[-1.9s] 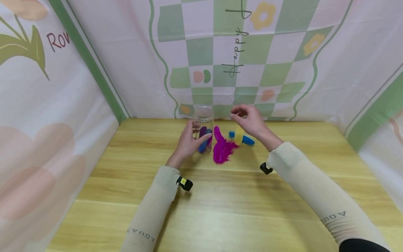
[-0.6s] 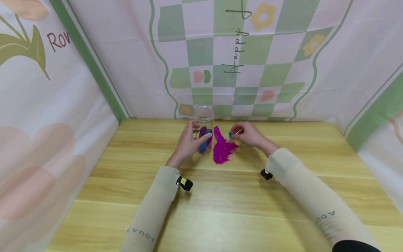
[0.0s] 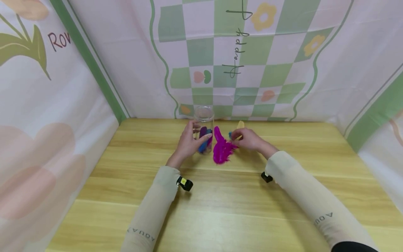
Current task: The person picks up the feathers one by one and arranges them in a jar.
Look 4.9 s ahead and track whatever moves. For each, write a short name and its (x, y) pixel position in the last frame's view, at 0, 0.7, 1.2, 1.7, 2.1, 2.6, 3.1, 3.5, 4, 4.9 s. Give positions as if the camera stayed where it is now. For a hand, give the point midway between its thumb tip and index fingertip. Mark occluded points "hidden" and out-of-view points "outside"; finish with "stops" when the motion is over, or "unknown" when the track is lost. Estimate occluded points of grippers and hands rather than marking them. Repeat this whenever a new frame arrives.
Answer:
fluffy magenta feather: (228, 151) (228, 151) (228, 152) (228, 152) (228, 150) (228, 148) (227, 146) (225, 143) (221, 140) (218, 133)
right hand: (240, 140) (243, 146) (243, 149) (244, 149) (245, 148) (244, 148) (244, 147) (243, 142) (237, 136) (231, 122)

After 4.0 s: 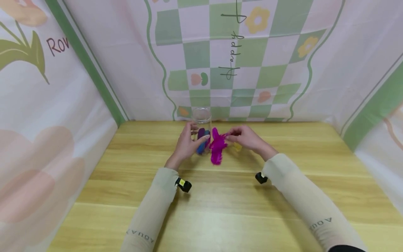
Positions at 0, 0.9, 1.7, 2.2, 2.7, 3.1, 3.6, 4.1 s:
fluffy magenta feather: (219, 141) (215, 134) (219, 124) (220, 118) (219, 114) (219, 110) (218, 106) (215, 104)
right hand: (235, 137) (228, 123) (230, 113) (232, 107) (232, 103) (231, 99) (230, 95) (229, 91)

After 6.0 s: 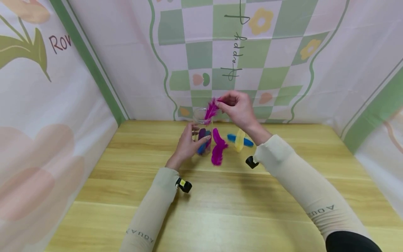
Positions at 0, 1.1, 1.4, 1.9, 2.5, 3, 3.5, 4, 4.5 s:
fluffy magenta feather: (211, 111) (206, 117) (204, 119) (203, 121) (201, 140) stops
right hand: (224, 102) (217, 106) (216, 108) (214, 111) (214, 110) (220, 110) (225, 113) (228, 117) (229, 121)

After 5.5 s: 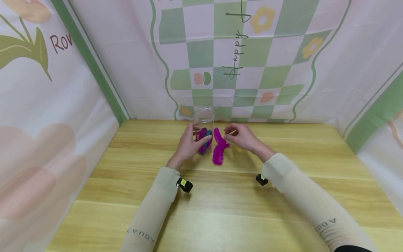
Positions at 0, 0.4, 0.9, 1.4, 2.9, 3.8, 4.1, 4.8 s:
broad magenta feather: (219, 153) (219, 153) (219, 153) (218, 155) (213, 160) (213, 161) (214, 160) (217, 155)
right hand: (233, 134) (234, 137) (233, 141) (231, 142) (223, 145) (223, 146) (225, 145) (228, 140)

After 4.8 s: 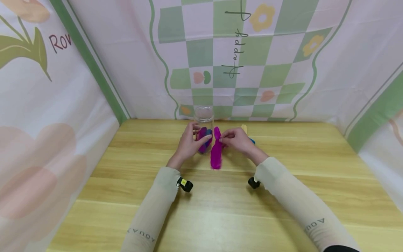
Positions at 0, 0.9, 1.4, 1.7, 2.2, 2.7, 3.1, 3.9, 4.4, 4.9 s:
broad magenta feather: (217, 155) (217, 150) (218, 144) (218, 141) (217, 135) (217, 130) (217, 125) (218, 115) (216, 108) (212, 98)
right hand: (228, 139) (230, 134) (231, 129) (231, 126) (230, 119) (229, 114) (229, 110) (231, 98) (231, 91) (228, 80)

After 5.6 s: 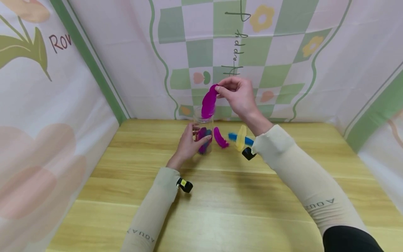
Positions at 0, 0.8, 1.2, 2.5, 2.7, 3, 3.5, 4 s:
broad magenta feather: (209, 103) (208, 111) (206, 118) (203, 126) (202, 126) (203, 136) stops
right hand: (225, 87) (224, 95) (222, 101) (212, 109) (212, 109) (212, 110) (216, 109) (221, 110)

